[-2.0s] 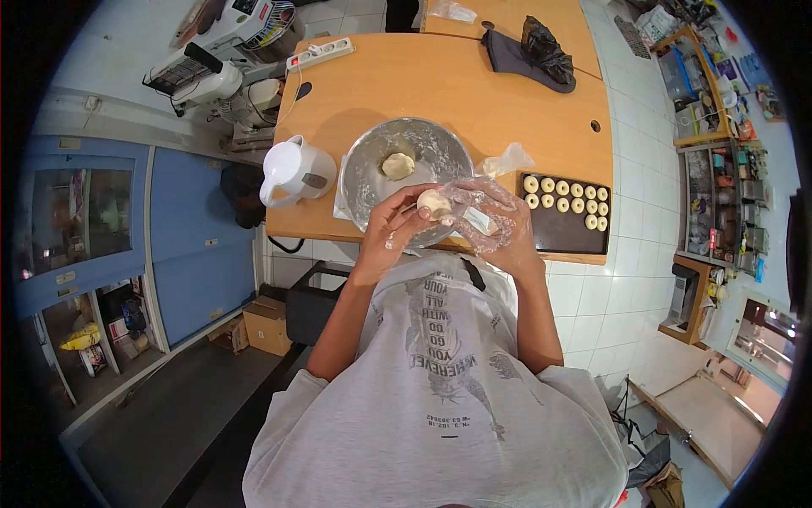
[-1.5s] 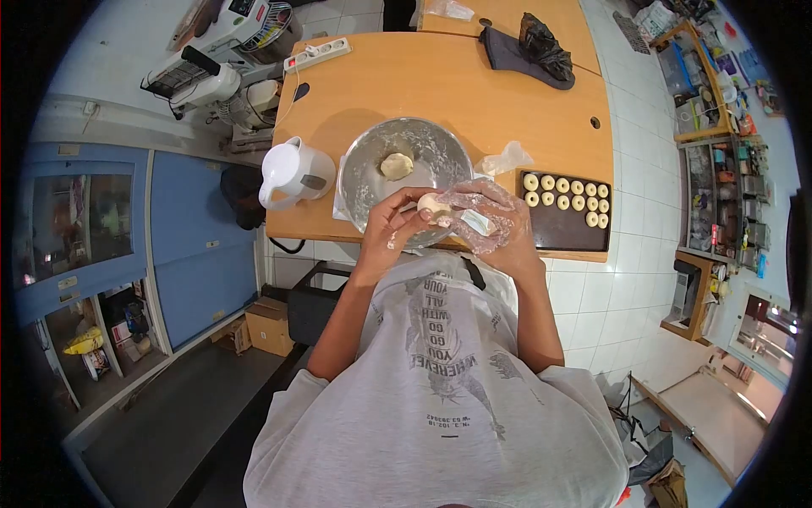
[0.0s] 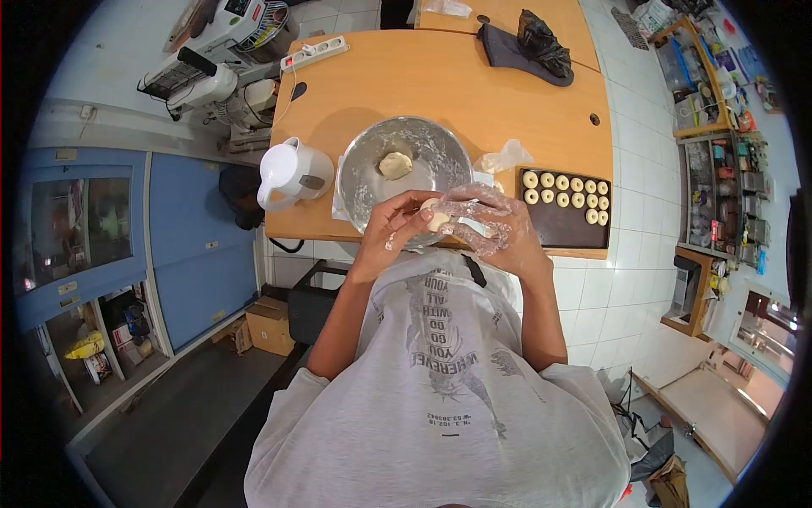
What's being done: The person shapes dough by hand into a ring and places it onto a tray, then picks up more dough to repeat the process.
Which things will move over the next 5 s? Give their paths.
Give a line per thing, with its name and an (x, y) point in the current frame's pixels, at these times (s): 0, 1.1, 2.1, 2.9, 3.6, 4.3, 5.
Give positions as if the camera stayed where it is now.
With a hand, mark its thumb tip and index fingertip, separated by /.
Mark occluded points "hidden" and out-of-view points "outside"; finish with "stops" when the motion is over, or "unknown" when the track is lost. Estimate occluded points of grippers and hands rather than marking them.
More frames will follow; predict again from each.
left hand: (427, 209)/(437, 194) (425, 200)/(438, 189) (429, 199)/(440, 185) (433, 198)/(447, 187) (427, 194)/(449, 215) (440, 207)/(444, 185) (418, 191)/(450, 214)
right hand: (456, 227)/(448, 202) (458, 215)/(447, 197) (461, 209)/(454, 188) (465, 214)/(459, 196) (473, 224)/(465, 204) (469, 213)/(462, 197) (462, 225)/(454, 202)

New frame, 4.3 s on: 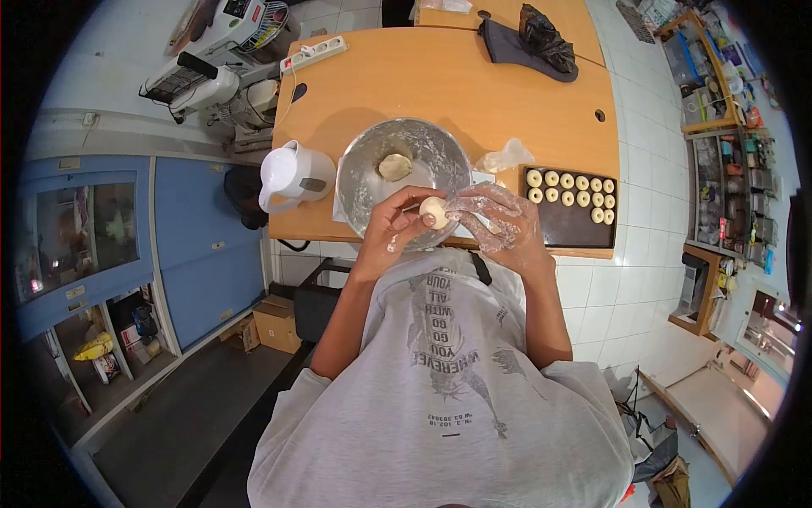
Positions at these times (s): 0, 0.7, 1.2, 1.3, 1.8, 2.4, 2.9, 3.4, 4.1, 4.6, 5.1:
small pale dough piece: (434, 212) (431, 228) (434, 214) (435, 219) (434, 217) (435, 220) (409, 230) (411, 222) hidden hidden hidden
left hand: (434, 214)/(438, 191) (412, 197)/(444, 220) (425, 211)/(443, 203) (422, 213)/(444, 207) (421, 210)/(442, 202) (417, 200)/(445, 211) (355, 184)/(422, 153) (379, 169)/(433, 150) (385, 168)/(419, 131) (400, 180)/(440, 149) (382, 181)/(433, 142)
right hand: (463, 219)/(455, 204) (455, 232)/(446, 210) (460, 210)/(458, 195) (459, 219)/(456, 198) (459, 217)/(455, 198) (446, 230)/(440, 205) (422, 229)/(413, 205) (435, 219)/(423, 196) (414, 210)/(401, 177) (422, 196)/(407, 159) (392, 223)/(382, 176)

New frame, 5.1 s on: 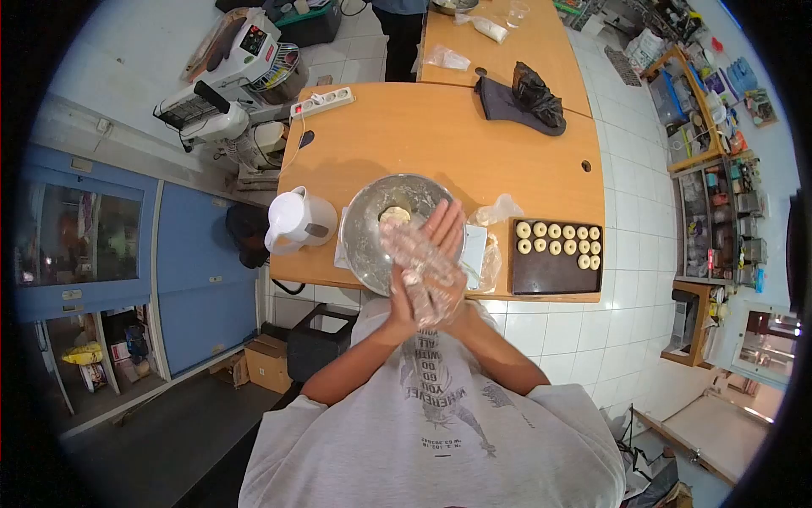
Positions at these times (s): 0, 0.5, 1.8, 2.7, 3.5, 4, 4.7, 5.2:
small pale dough piece: hidden hidden hidden hidden hidden hidden (396, 235) (383, 257)
left hand: (391, 231)/(434, 199) (410, 232)/(431, 206) (390, 219)/(419, 202) (397, 235)/(433, 212) (361, 219)/(400, 197) (375, 225)/(415, 198) (360, 204)/(399, 179) (347, 206)/(401, 181)
right hand: (398, 268)/(392, 227) (415, 239)/(411, 203) (401, 240)/(392, 204) (407, 245)/(398, 218) (379, 244)/(371, 212) (374, 244)/(362, 212) (401, 258)/(399, 222) (393, 262)/(394, 224)

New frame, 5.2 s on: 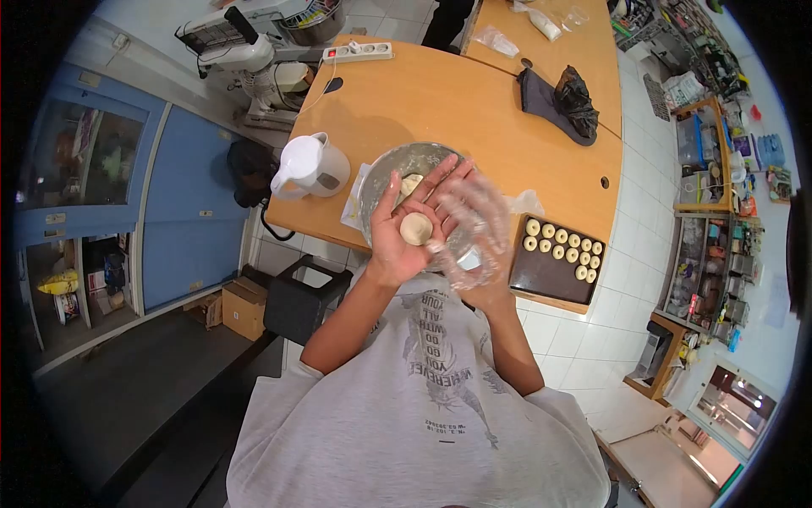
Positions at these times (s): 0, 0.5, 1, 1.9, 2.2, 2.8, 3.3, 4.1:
small pale dough piece: (416, 229) (425, 231) (424, 232) (419, 238) (420, 237) (434, 231) (412, 237) (420, 231)
left hand: (390, 166)/(452, 154) (387, 167)/(455, 151) (384, 171)/(455, 150) (378, 179)/(443, 158) (387, 175)/(452, 169) (400, 176)/(448, 180) (381, 178)/(441, 166) unknown
right hand: (430, 237)/(443, 198) (427, 234)/(482, 183) (420, 238)/(476, 188) (419, 238)/(466, 198) (443, 231)/(459, 179) (439, 238)/(439, 212) (421, 239)/(425, 216) (417, 225)/(464, 197)

